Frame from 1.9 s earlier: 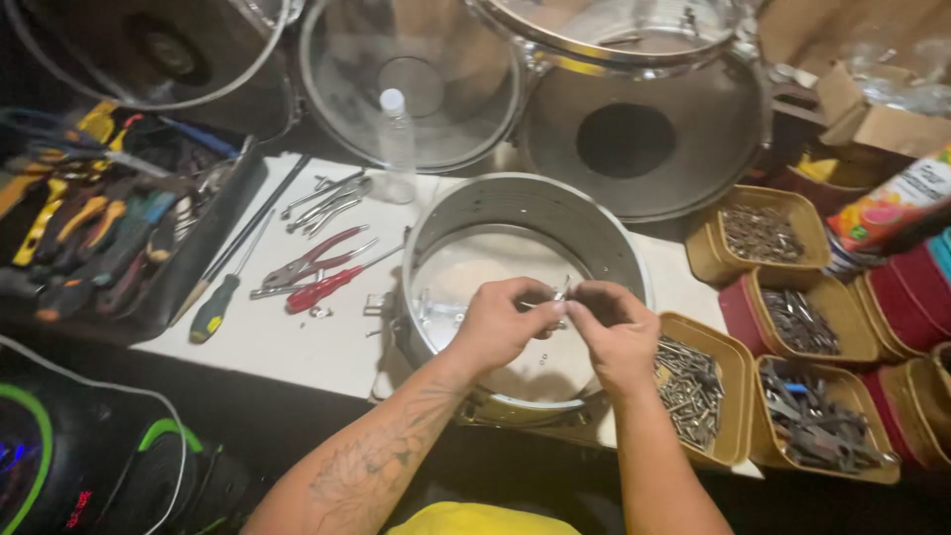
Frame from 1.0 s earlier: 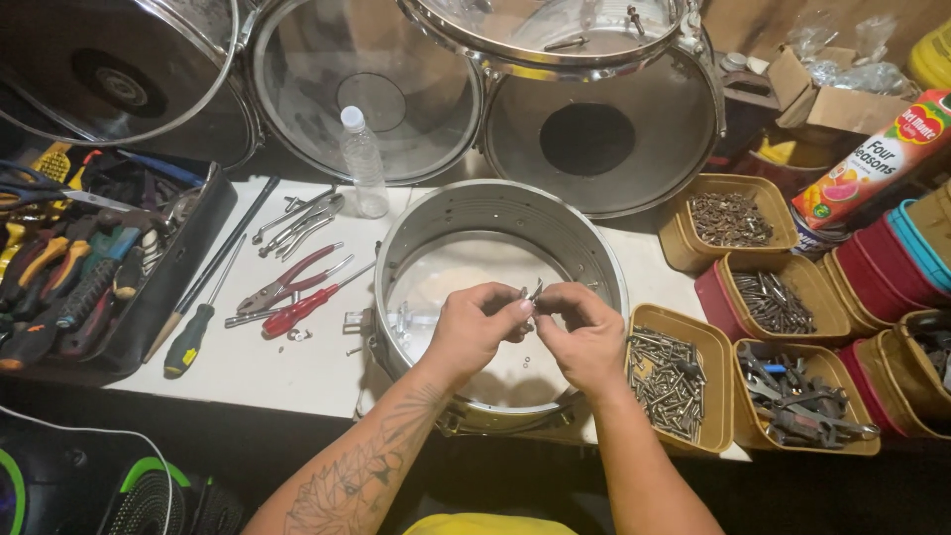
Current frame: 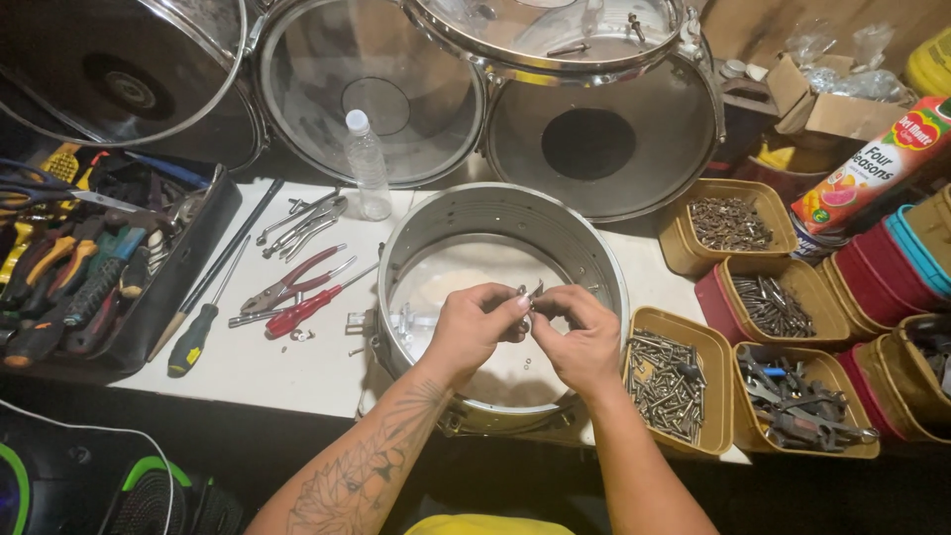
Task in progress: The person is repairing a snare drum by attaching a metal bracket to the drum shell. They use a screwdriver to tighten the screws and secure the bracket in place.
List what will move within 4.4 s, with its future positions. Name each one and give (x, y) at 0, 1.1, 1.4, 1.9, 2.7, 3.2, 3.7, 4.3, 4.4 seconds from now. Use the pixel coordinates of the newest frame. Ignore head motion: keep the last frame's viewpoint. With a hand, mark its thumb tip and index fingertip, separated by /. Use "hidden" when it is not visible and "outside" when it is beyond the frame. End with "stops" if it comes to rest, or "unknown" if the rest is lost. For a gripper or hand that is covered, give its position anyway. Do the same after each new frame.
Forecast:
chrome metal bracket: (529, 300) (357, 338) (284, 400) (266, 397) (247, 401) (247, 393) (299, 369) (321, 372) (331, 378)
left hand: (531, 299)/(523, 300) (356, 334)/(369, 333) (277, 386)/(286, 385) (268, 394)/(266, 390) (232, 402)/(237, 404) (233, 391)/(240, 390) (294, 356)/(301, 360) (317, 384)/(318, 359) (317, 402)/(322, 370)
right hand: (530, 312)/(532, 303) (371, 348)/(345, 350) (289, 392)/(276, 378) (277, 410)/(279, 396) (319, 375)/(321, 377) (331, 382)/(316, 367) (332, 359)/(323, 332) (334, 383)/(335, 372) (346, 389)/(349, 385)

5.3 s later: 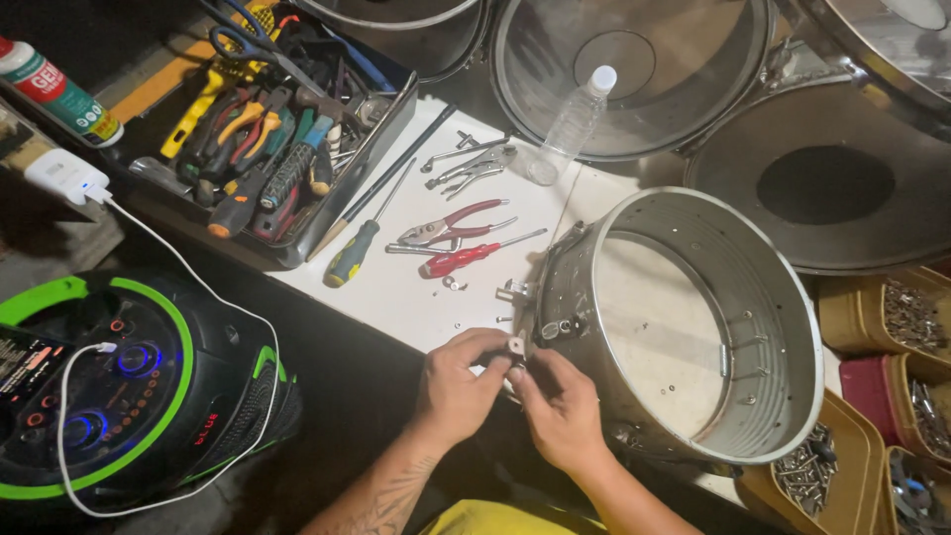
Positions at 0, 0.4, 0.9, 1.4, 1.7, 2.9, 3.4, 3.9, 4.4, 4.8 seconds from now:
chrome metal bracket: (516, 351) (575, 330) (609, 276) (594, 271) (589, 274) (537, 272) (546, 277) (552, 279) (550, 280) (543, 283)
left hand: (508, 359)/(514, 341) (538, 338)/(545, 308) (512, 296)/(524, 284) (514, 311)/(525, 284) (514, 311)/(522, 279) (540, 291)/(541, 280) (538, 302)/(547, 292) (548, 302)/(552, 291) (544, 303)/(550, 289) (535, 307)/(540, 293)
right hand: (516, 371)/(516, 356) (600, 339)/(583, 337) (631, 281)/(623, 277) (610, 269)/(610, 263) (607, 273)/(603, 268) (621, 272)/(607, 264) (603, 279)/(596, 274) (593, 282)/(581, 277) (588, 295)/(569, 292) (591, 302)/(574, 296)

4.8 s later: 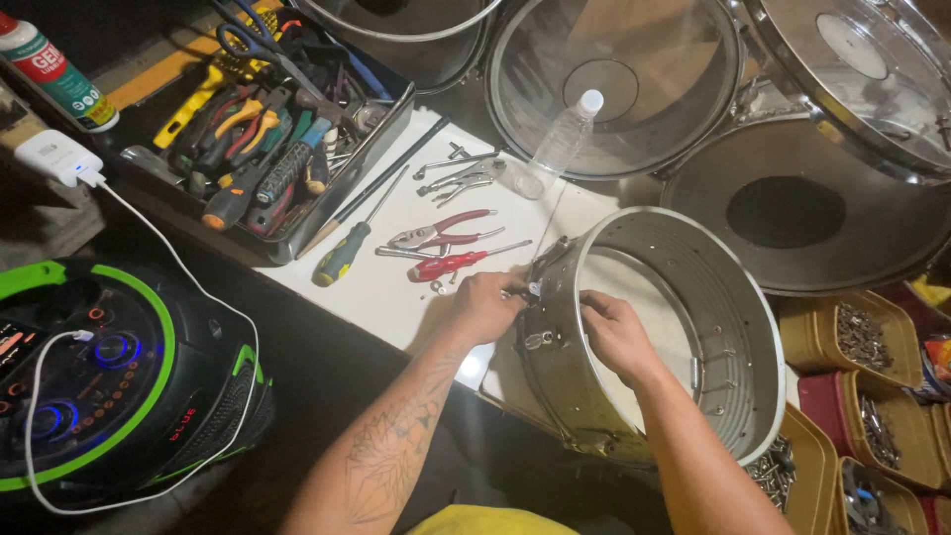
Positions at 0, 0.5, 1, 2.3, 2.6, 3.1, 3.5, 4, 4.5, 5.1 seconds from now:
chrome metal bracket: (529, 290) (534, 289) (535, 291) (523, 285) (512, 285) (425, 268) (478, 258) (528, 254) (553, 258) (558, 264)
left hand: (521, 313)/(526, 300) (526, 306)/(529, 296) (519, 308)/(531, 301) (522, 310)/(521, 294) (510, 306)/(508, 291) (431, 279)/(429, 263) (479, 276)/(467, 270) (521, 272)/(518, 264) (459, 289)/(452, 292) (537, 268)/(539, 260)
right hand: (574, 309)/(558, 304) (571, 312)/(553, 308) (571, 311)/(552, 309) (611, 299)/(603, 289) (595, 310)/(591, 301) (567, 288)/(564, 271) (496, 287)/(498, 247) (536, 271)/(536, 259) (559, 272)/(560, 254) (565, 279)/(568, 263)

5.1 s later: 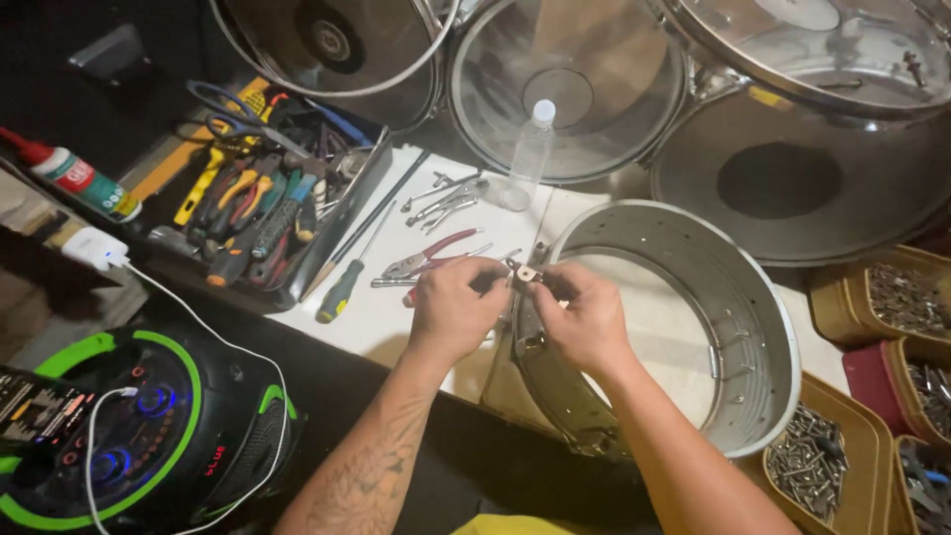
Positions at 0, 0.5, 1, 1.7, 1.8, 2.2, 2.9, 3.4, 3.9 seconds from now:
chrome metal bracket: (523, 273) (521, 284) (527, 276) (522, 274) (521, 276) (522, 278) (529, 281) (524, 285) (503, 286)
left hand: (501, 281)/(502, 273) (502, 274)/(501, 264) (479, 347)/(477, 346) (537, 303)/(536, 308) (538, 306)/(540, 309) (541, 311)/(540, 314) (533, 306)/(527, 293) (515, 298)/(515, 294) (506, 307)/(508, 290)
right hand: (533, 287)/(536, 271) (526, 299)/(528, 288) (539, 277)/(538, 280) (526, 277)/(527, 270) (527, 278)/(526, 270) (522, 281)/(522, 274) (530, 290)/(530, 284) (541, 281)/(539, 280) (577, 264)/(588, 261)

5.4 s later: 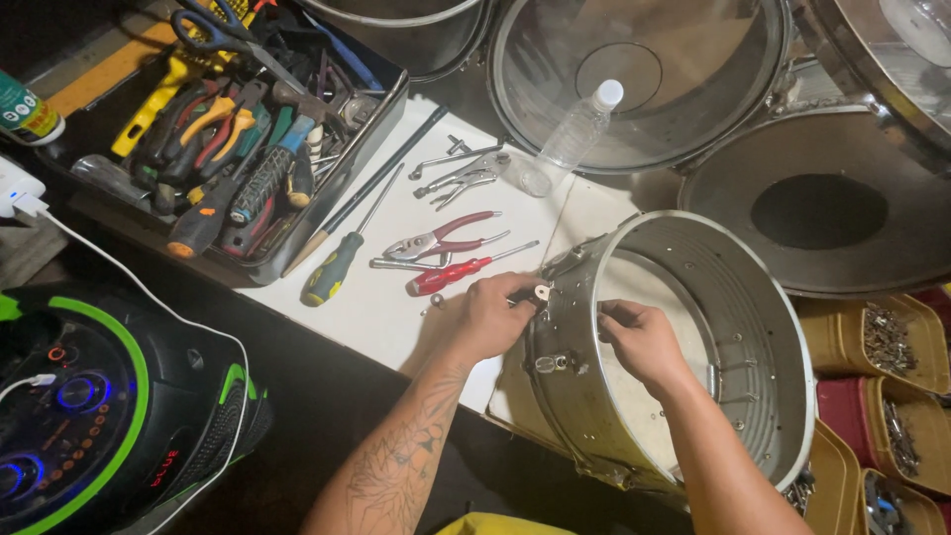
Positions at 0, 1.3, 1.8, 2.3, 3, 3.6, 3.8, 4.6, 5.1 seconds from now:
left hand: (529, 306)/(543, 286) (534, 318)/(546, 296) (529, 306)/(546, 291) (531, 302)/(549, 291) (533, 302)/(550, 293) (534, 305)/(551, 292) (531, 305)/(549, 293) (536, 309)/(552, 292) (551, 327)/(558, 293)
right hand: (590, 316)/(592, 308) (601, 305)/(603, 299) (565, 370)/(561, 336) (512, 408)/(522, 378) (524, 402)/(531, 353) (526, 393)/(527, 336) (522, 394)/(531, 341) (510, 409)/(517, 356) (652, 354)/(663, 348)

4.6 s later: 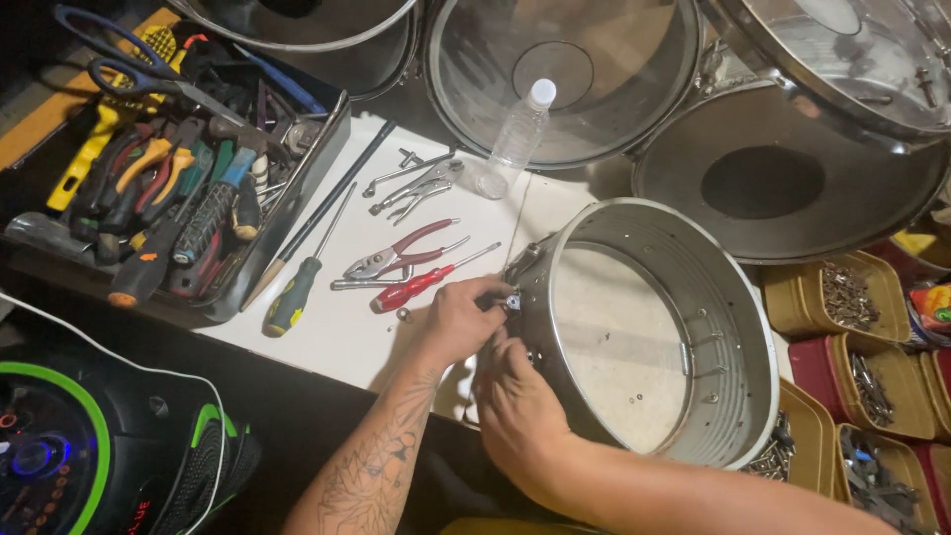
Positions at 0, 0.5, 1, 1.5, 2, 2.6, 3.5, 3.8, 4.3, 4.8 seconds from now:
left hand: (497, 310)/(512, 291) (514, 325)/(518, 292) (508, 332)/(510, 287) (505, 329)/(509, 285) (531, 344)/(528, 294) (515, 333)/(510, 287) (516, 335)/(515, 291) stops
right hand: (485, 411)/(487, 358) (614, 340)/(624, 333) (557, 308)/(559, 299) (584, 328)/(576, 324) (604, 348)/(589, 352) (537, 299)/(540, 290) (522, 293)/(516, 282) (524, 299)/(517, 288) (526, 296)/(524, 279) (519, 296)/(523, 273)

